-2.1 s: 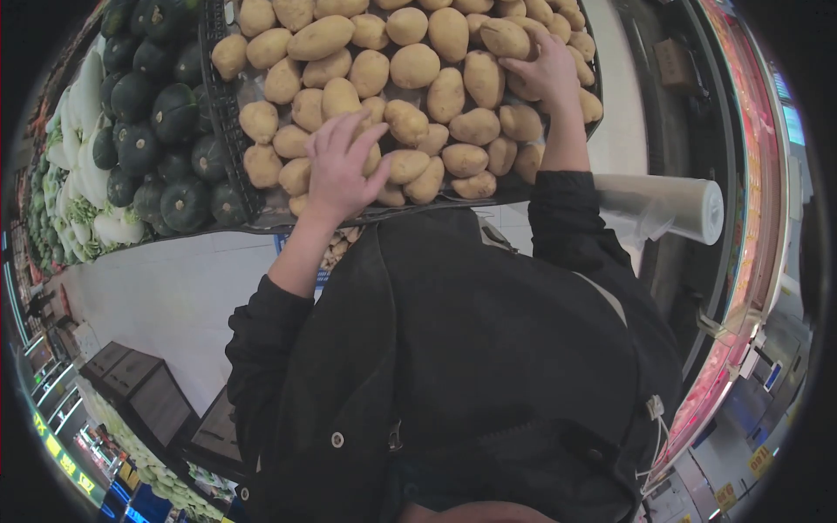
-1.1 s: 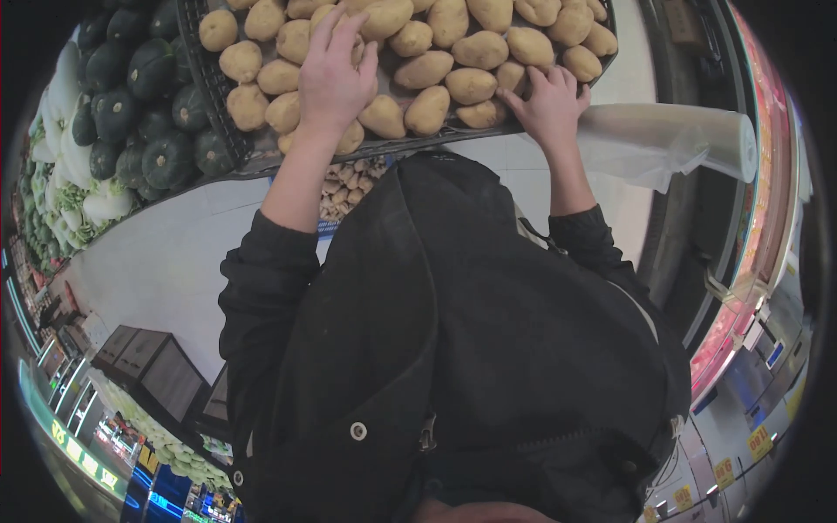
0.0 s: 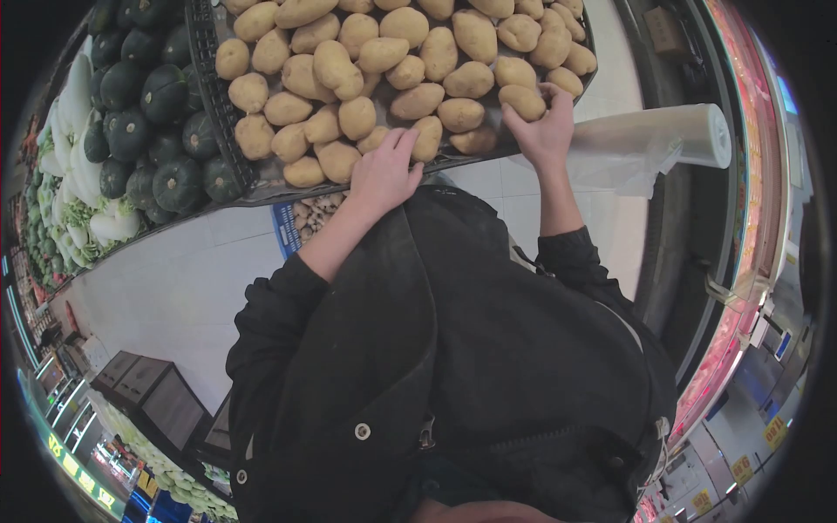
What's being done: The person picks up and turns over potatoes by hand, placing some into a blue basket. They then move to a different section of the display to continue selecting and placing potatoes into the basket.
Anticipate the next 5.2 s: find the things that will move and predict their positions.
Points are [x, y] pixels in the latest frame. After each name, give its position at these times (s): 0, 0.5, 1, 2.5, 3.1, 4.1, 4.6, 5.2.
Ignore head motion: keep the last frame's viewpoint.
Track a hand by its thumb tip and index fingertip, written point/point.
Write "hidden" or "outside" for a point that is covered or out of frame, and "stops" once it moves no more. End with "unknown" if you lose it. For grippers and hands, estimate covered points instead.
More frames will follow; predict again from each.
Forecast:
large oval yellow potato: [475, 35] [475, 35] [479, 70] [275, 259] hidden hidden hidden hidden
small oval potato: [522, 101] [543, 115] [555, 109] hidden hidden hidden hidden hidden
oval yellow potato: hidden hidden hidden outside [298, 17] outside stops
left hand: [417, 161]/[415, 135] [481, 99]/[466, 71] [480, 69]/[475, 47] [257, 259]/[279, 242] [307, 261]/[311, 267] [333, 270]/[334, 274] [339, 273]/[340, 276] [344, 271]/[345, 278]
right hand: [503, 107]/[535, 89] [506, 143]/[524, 116] [518, 103]/[530, 75] [397, 74]/[394, 64] [316, 16]/outside outside outside outside

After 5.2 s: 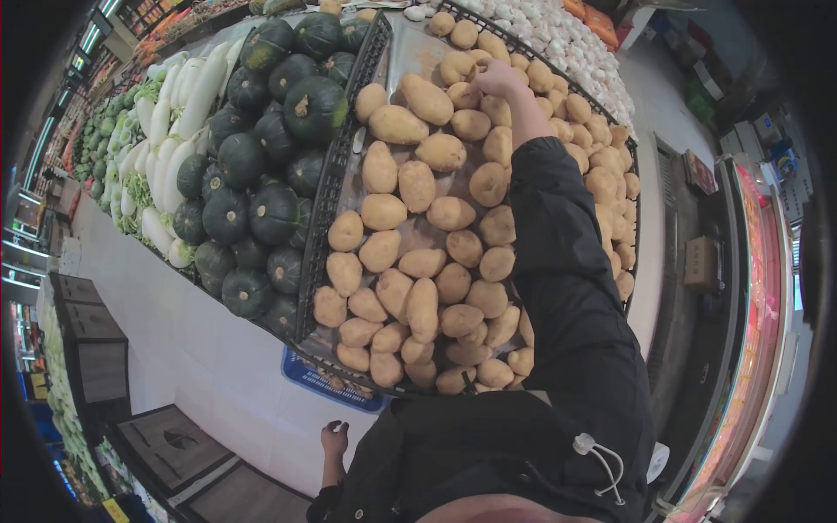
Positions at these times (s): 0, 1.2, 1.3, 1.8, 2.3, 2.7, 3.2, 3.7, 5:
plump yellow potato: [456, 67] [436, 58] [443, 58] [451, 62] [463, 68] hidden hidden hidden hidden
medium yellow potato: hidden hidden hidden hidden [502, 125] [493, 184] [442, 282] [410, 284] [417, 281]
left hand: [343, 422]/[340, 424] [356, 427]/[352, 427] [355, 427]/[351, 427] [354, 423]/[349, 423] [338, 408]/[337, 408] [327, 415]/[324, 415] [329, 405]/[329, 406] [334, 405]/[332, 401] [336, 424]/[330, 419]
right hand: [470, 89]/[477, 66] [437, 74]/[454, 63] [440, 75]/[456, 65] [441, 70]/[458, 81] [495, 145]/[495, 133] [476, 202]/[482, 184] [433, 300]/[427, 280] [409, 290]/[407, 275] [434, 387]/[432, 379]

